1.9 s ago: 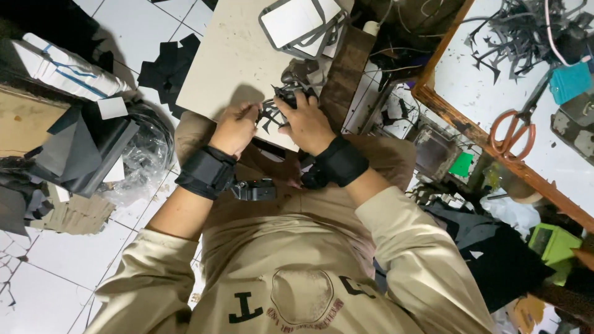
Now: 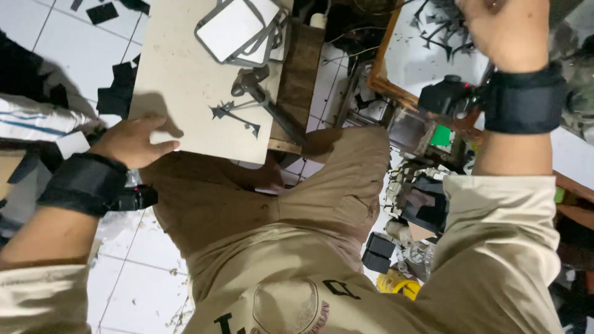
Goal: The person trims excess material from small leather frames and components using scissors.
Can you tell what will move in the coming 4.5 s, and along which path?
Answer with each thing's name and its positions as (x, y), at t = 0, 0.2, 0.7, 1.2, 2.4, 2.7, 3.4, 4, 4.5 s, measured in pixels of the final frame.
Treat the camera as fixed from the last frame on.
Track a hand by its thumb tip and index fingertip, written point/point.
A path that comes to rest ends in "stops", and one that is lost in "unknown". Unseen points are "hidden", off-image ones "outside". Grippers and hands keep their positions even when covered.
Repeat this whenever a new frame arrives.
dark metal hammer: (269, 104) (269, 104) (269, 104) (269, 104) (269, 104) (269, 104) (259, 107) (257, 87) (257, 88)
spiky black leather offcut: (234, 115) (234, 115) (220, 114) (236, 112) hidden hidden hidden hidden hidden
left hand: (177, 145)/(166, 124) (175, 144)/(163, 121) (177, 147)/(163, 121) (176, 147)/(162, 118) (182, 139)/(163, 115) (189, 138)/(165, 116) (190, 138)/(168, 116) (200, 146)/(175, 111) (209, 65)/(191, 40)
right hand: (472, 7)/outside (318, 86)/(317, 60) (245, 129)/(210, 122) (242, 122)/(246, 123) (402, 47)/(406, 32) (326, 103)/(326, 91) (282, 133)/(282, 119) (267, 128)/(271, 99) (273, 123)/(272, 89)

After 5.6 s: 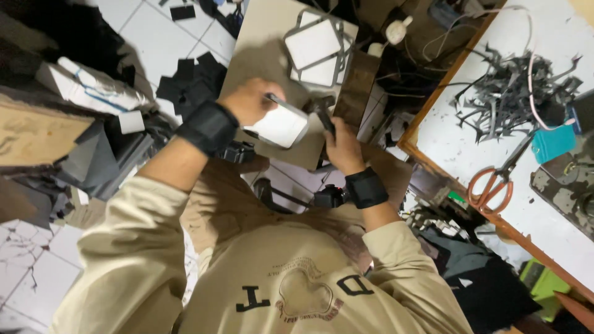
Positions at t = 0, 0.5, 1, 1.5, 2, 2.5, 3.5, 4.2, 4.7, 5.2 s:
dark metal hammer: (325, 117) (309, 100) (282, 89) (288, 92) (260, 115) (260, 108) (297, 101) stops
white card with black leather border: (278, 123) (284, 119) (279, 115) (282, 115) (278, 118) (278, 121) (294, 132) (289, 138) (290, 137) (287, 141)
left hand: (275, 105)/(280, 100) (269, 134)/(281, 114) (276, 152)/(280, 114) (268, 118)/(270, 104) (239, 91)/(232, 98) (246, 93)/(245, 88) (284, 119)/(279, 113) (279, 121)/(276, 118) stops
right hand: (325, 130)/(332, 118) (315, 117)/(314, 106) (295, 107)/(298, 93) (301, 108)/(299, 92) (279, 128)/(278, 111) (283, 120)/(282, 110) (311, 107)/(314, 93) (285, 120)/(284, 118) stops

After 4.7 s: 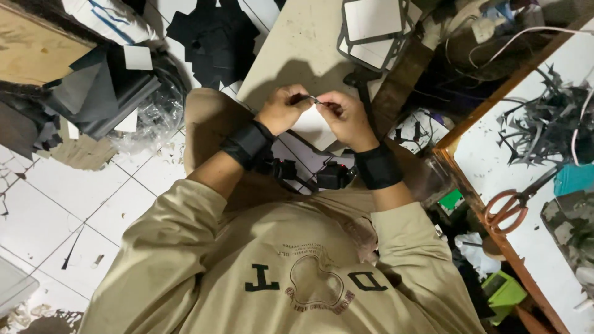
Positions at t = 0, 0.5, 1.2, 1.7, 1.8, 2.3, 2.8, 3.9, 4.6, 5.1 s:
white card with black leather border: (315, 125) (309, 129) (308, 133) (307, 134) (306, 134) (303, 133) (303, 130) (304, 129) (301, 129) (310, 122)
left hand: (312, 103)/(308, 103) (308, 101)/(304, 102) (302, 118)/(300, 104) (302, 137)/(302, 114) (302, 135)/(302, 110) (299, 135)/(303, 106) (298, 133)/(305, 103) (293, 131)/(305, 107) (299, 119)/(302, 111) (308, 124)/(308, 102)
right hand: (319, 106)/(318, 102) (316, 111)/(318, 105) (309, 110)/(311, 109) (315, 113)/(311, 107) (316, 117)/(310, 110) (314, 117)/(309, 109) (316, 126)/(309, 113) (324, 133)/(317, 124) (326, 131)/(332, 116) (321, 109)/(323, 103)

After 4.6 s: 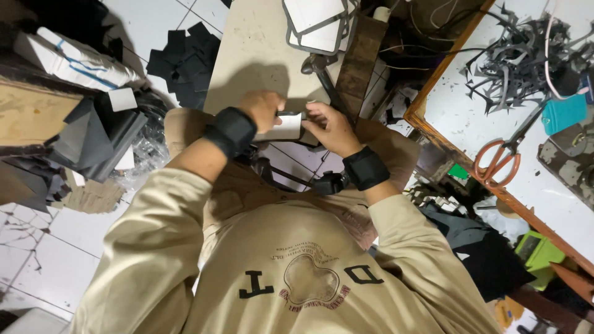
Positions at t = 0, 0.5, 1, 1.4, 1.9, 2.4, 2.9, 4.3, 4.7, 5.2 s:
white card with black leather border: (282, 127) (289, 118) (291, 123) (291, 121) (291, 117) (283, 124) (290, 119) (289, 116) stops
left hand: (277, 118)/(279, 110) (287, 121)/(282, 100) (294, 128)/(294, 101) (292, 129)/(295, 98) (289, 126)/(298, 103) (284, 102)/(295, 93) (287, 108)/(278, 100) (284, 121)/(290, 100) (283, 121)/(294, 101) (281, 124)/(297, 107)
right hand: (305, 124)/(307, 107) (296, 103)/(297, 97) (306, 110)/(299, 103) (309, 115)/(303, 109) (311, 114)/(305, 109) (305, 115)/(303, 100) (288, 102)/(289, 99) (305, 114)/(298, 108) (306, 115)/(302, 110) (306, 117)/(305, 113)

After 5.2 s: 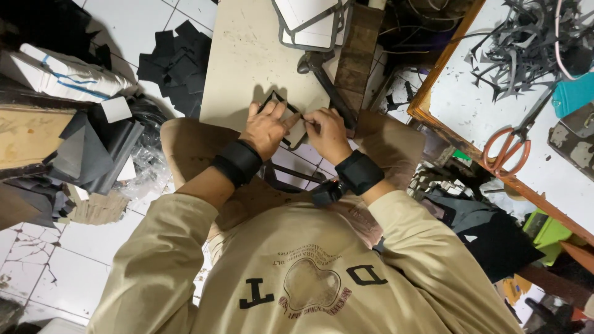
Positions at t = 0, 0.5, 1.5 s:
left hand: (282, 132)/(297, 114) (277, 121)/(297, 109) (292, 139)/(294, 121)

